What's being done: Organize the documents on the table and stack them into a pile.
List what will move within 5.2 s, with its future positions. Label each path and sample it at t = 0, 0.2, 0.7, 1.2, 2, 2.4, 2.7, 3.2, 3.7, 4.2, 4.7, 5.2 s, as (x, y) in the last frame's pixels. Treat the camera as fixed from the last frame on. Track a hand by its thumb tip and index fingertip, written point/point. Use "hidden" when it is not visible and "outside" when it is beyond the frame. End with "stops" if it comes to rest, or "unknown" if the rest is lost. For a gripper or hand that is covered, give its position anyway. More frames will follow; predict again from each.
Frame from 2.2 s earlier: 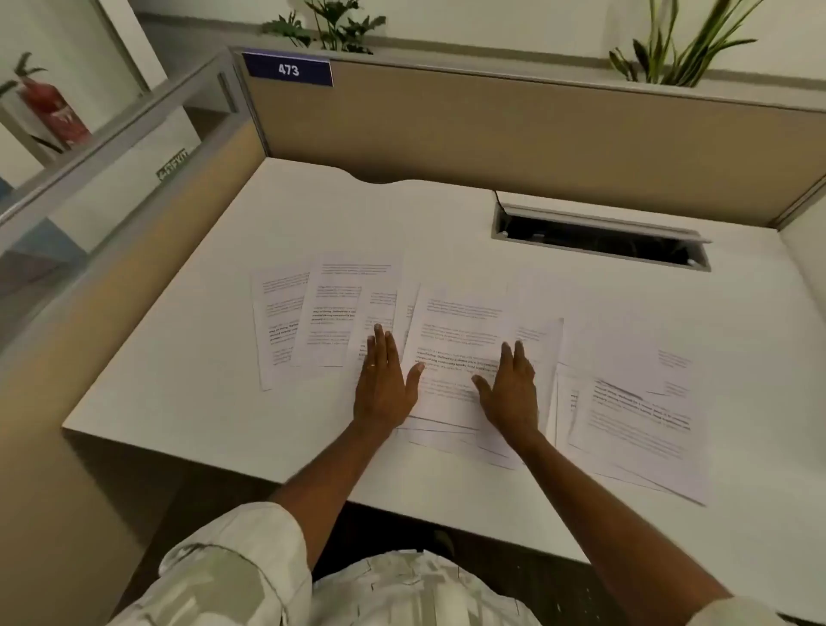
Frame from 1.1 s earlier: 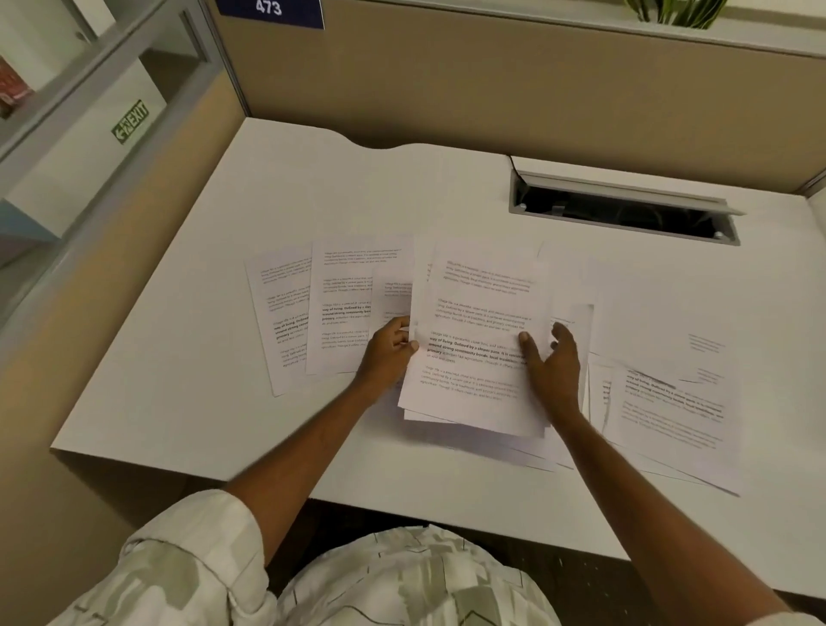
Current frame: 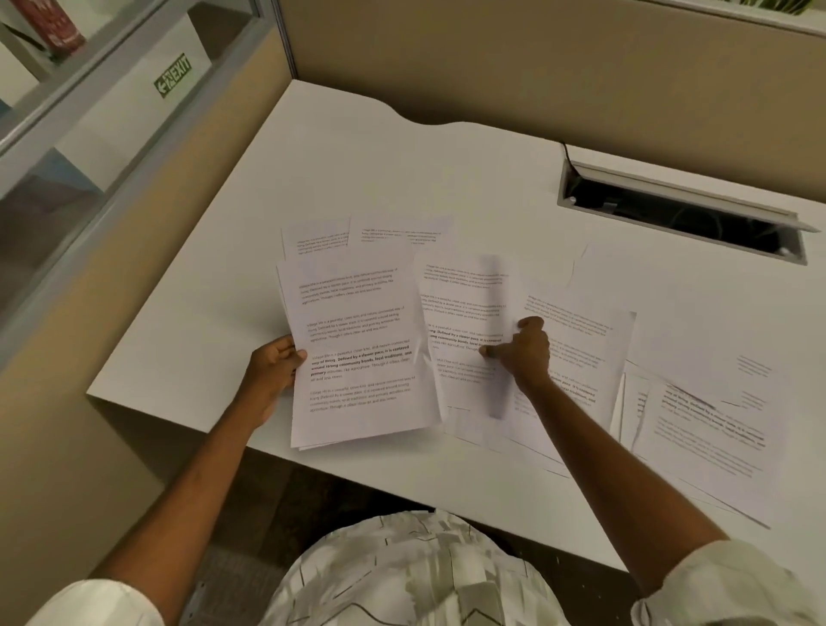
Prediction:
stack of printed papers: (359, 346) (355, 348) (364, 340) (395, 327) (243, 346) (213, 365) (219, 371) (217, 371) (254, 353) (348, 333) (376, 334) (377, 308)
printed paper sheet: (465, 333) (466, 324) (501, 252) (422, 323) hidden hidden hidden hidden hidden hidden hidden hidden
printed paper sheet: (400, 235) (400, 235) (400, 235) (399, 254) (396, 283) (397, 281) (359, 285) (357, 284) (415, 205) (374, 322) hidden hidden
printed paper sheet: (316, 239) (316, 239) (316, 239) (316, 239) (316, 239) (316, 239) (316, 239) (316, 239) (365, 214) hidden hidden hidden
left hand: (304, 352)/(311, 335) (301, 356)/(305, 340) (309, 354)/(314, 336) (331, 332)/(338, 315) (198, 363)/(196, 344) (167, 384)/(166, 365) (172, 389)/(171, 373) (170, 393)/(167, 374) (210, 369)/(207, 351) (301, 337)/(303, 317) (324, 330)/(317, 307) (318, 328)/(312, 299)
right hand: (479, 350)/(518, 332) (496, 332)/(506, 331) (536, 278)/(536, 272) (458, 325)/(468, 298) (417, 295)/(459, 281) (410, 296)/(439, 291) (385, 276)/(408, 287) (382, 288)/(405, 272) (434, 227)/(434, 226) (407, 329)/(415, 312) (410, 354)/(427, 320) (432, 348)/(439, 314)

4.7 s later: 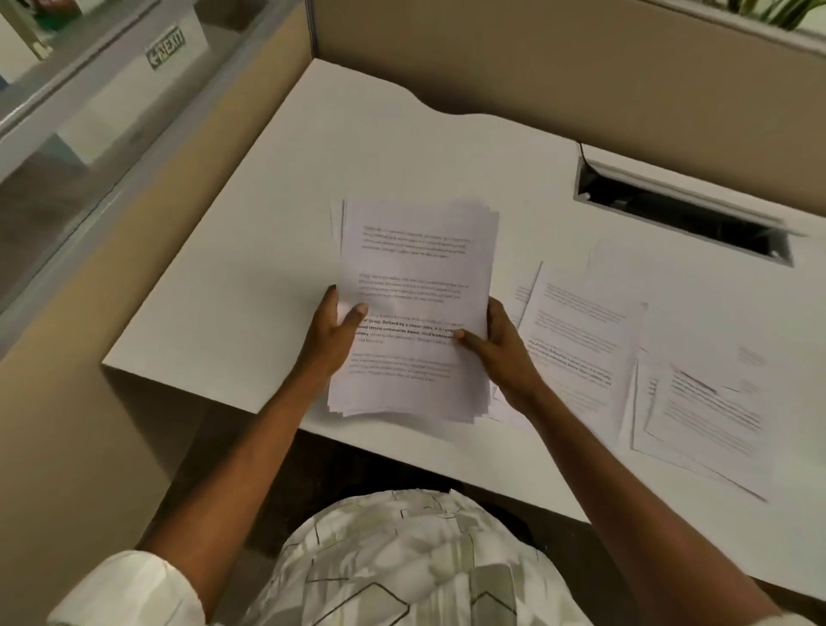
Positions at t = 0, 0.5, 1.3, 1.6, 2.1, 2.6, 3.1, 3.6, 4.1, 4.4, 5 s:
stack of printed papers: (416, 310) (424, 282) (417, 290) (381, 297) (375, 309) (366, 309) (373, 306) (384, 301) (412, 291) (444, 293) (492, 290)
printed paper sheet: (577, 355) (577, 355) (577, 355) (573, 353) (565, 353) (550, 352) (546, 353) (552, 336) (543, 281) (511, 293) hidden
printed paper sheet: (519, 303) (519, 303) (519, 303) (519, 303) (519, 303) (519, 303) (519, 303) (542, 344) (463, 272) (436, 267) hidden
left hand: (365, 303)/(355, 282) (368, 298)/(365, 269) (362, 297)/(364, 285) (337, 304)/(343, 291) (332, 316)/(337, 302) (325, 315)/(329, 301) (331, 311)/(335, 298) (339, 303)/(343, 290) (379, 298)/(383, 285) (406, 294)/(410, 281) (445, 284)/(436, 263)
right hand: (453, 329)/(467, 298) (474, 324)/(481, 292) (492, 321)/(494, 315) (604, 387)/(633, 396) (592, 389)/(617, 386) (567, 404)/(600, 382) (562, 381)/(608, 379) (584, 355)/(592, 356) (573, 322)/(574, 310) (549, 327)/(543, 316) (518, 326)/(538, 301)

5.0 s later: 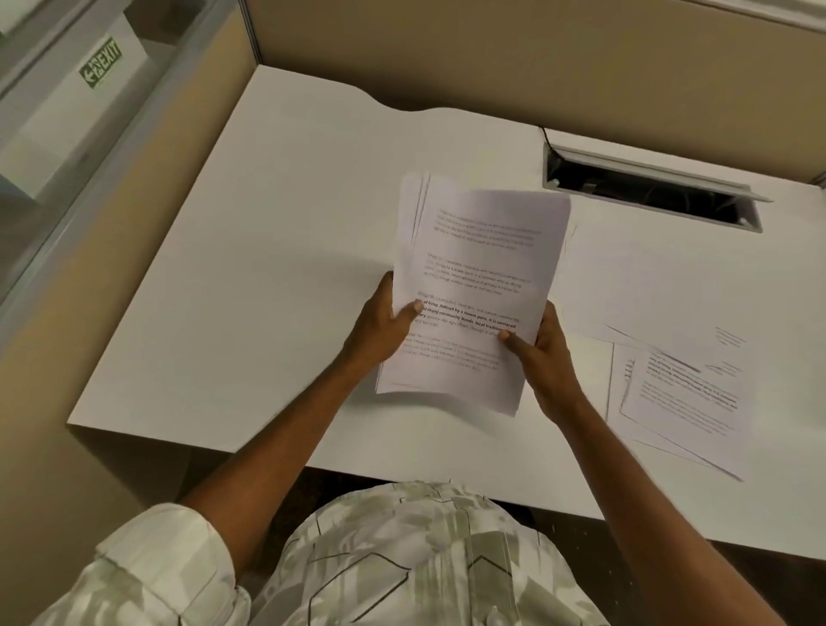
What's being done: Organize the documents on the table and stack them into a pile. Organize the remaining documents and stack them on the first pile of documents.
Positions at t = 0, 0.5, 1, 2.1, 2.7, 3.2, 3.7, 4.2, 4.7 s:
stack of printed papers: (470, 297) (481, 277) (477, 278) (480, 335) (489, 341) (489, 344) (483, 343) (475, 352) (476, 349)
few printed paper sheets: (645, 290) (645, 290) (645, 290) (645, 290) (667, 302) (695, 248) (655, 306) (623, 353) (642, 306)
left hand: (421, 297)/(410, 274) (419, 286)/(420, 261) (411, 283)/(410, 279) (435, 340)/(431, 325) (447, 352)/(443, 338) (443, 353)/(441, 339) (437, 350)/(434, 337) (428, 357)/(425, 344) (433, 356)/(427, 342)
right hand: (500, 331)/(518, 302) (513, 321)/(531, 286) (527, 316)/(530, 295) (682, 347)/(701, 332) (628, 333)/(619, 296) (693, 259)/(696, 246) (684, 309)/(677, 288) (651, 339)/(654, 327) (672, 311)/(666, 304)

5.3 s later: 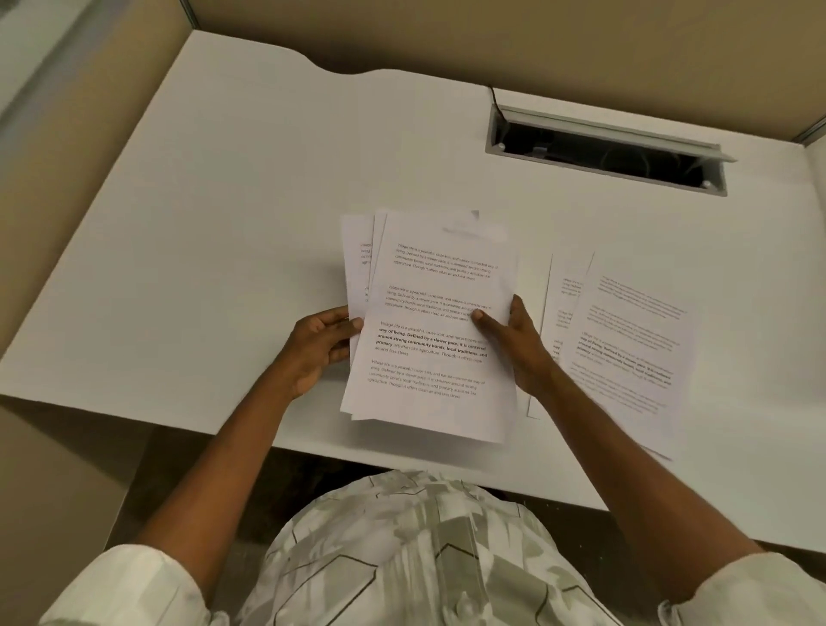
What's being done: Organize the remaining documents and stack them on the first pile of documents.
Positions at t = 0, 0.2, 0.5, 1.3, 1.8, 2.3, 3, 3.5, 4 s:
stack of printed papers: (423, 323) (434, 319) (441, 232) (429, 249) (407, 285) (388, 334) (394, 335) (398, 335) (409, 337)
printed paper sheet: (630, 351) (630, 351) (630, 351) (630, 351) (630, 351) (626, 349) (629, 340) (609, 353) (598, 293)
printed paper sheet: (560, 316) (560, 316) (560, 316) (560, 316) (560, 316) (560, 316) (560, 316) (583, 309) (607, 302)
left hand: (359, 323)/(365, 309) (364, 299)/(378, 299) (368, 253)/(369, 233) (356, 262)/(354, 238) (340, 286)/(345, 270) (337, 333)/(340, 319) (346, 339)/(346, 325) (348, 335)/(348, 320) (358, 337)/(358, 326)
right hand: (473, 313)/(487, 297) (471, 305)/(490, 283) (485, 254)/(512, 230) (490, 290)/(490, 266) (475, 311)/(483, 301) (647, 387)/(698, 403) (650, 371)/(658, 388) (627, 378)/(674, 378) (623, 326)/(623, 318)

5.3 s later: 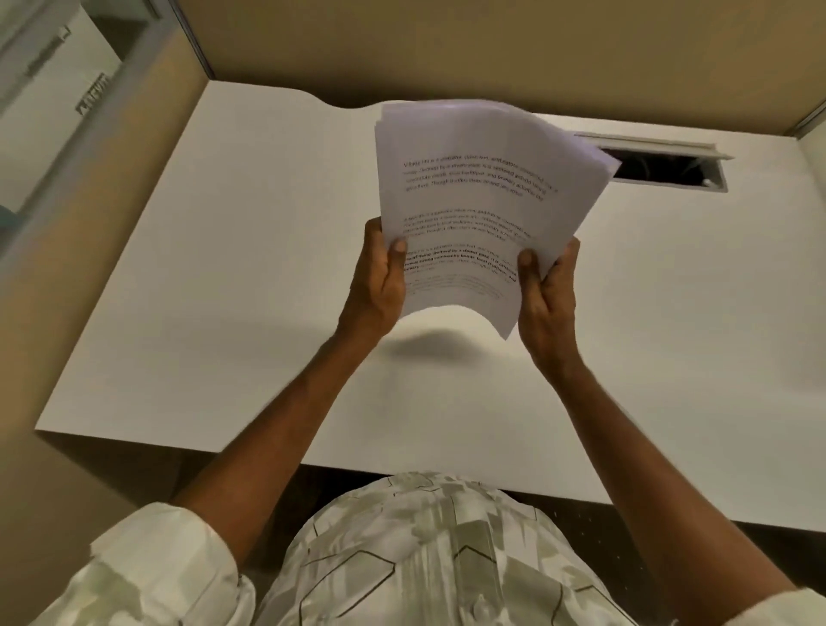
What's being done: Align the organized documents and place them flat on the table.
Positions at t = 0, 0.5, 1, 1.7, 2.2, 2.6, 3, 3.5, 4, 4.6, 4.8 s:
stack of printed papers: (471, 217) (450, 245) (456, 265) (446, 273) (475, 262) (490, 280) (489, 294) (478, 274) (499, 267) (484, 282) (456, 246)
left hand: (399, 240)/(401, 232) (382, 279)/(384, 265) (400, 292)/(393, 280) (422, 326)/(420, 309) (378, 250)/(383, 231) (403, 307)/(403, 287) (395, 309)/(393, 289) (397, 227)/(397, 236) (393, 204)/(386, 196) (416, 267)/(412, 266) (398, 224)/(394, 225)
right hand: (528, 252)/(534, 239) (500, 294)/(500, 273) (496, 318)/(488, 296) (497, 321)/(497, 306) (562, 286)/(563, 262) (557, 321)/(563, 305) (559, 330)/(566, 307) (564, 259)/(603, 183) (561, 230)/(545, 223) (533, 255)/(526, 253) (505, 227)/(501, 228)

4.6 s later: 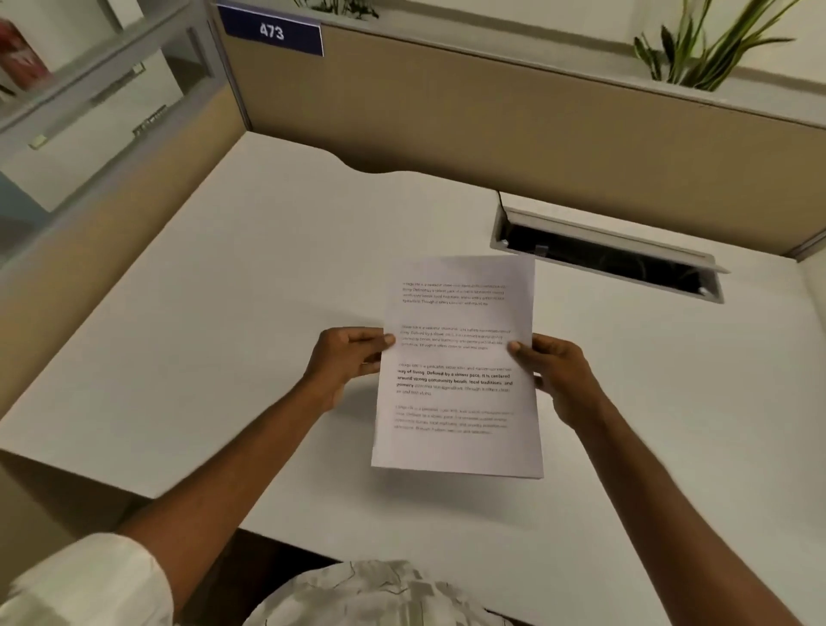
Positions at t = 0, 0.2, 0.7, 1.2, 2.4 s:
stack of printed papers: (458, 364) (439, 322) (427, 236) (432, 228) (432, 227)
left hand: (392, 339)/(390, 336) (385, 292)/(382, 291) (386, 214)/(383, 214) (397, 207)/(390, 208) (396, 202)/(388, 204)
right hand: (511, 344)/(505, 341) (490, 311)/(486, 310) (475, 237)/(477, 237) (476, 223)/(478, 222) (481, 227)/(476, 232)

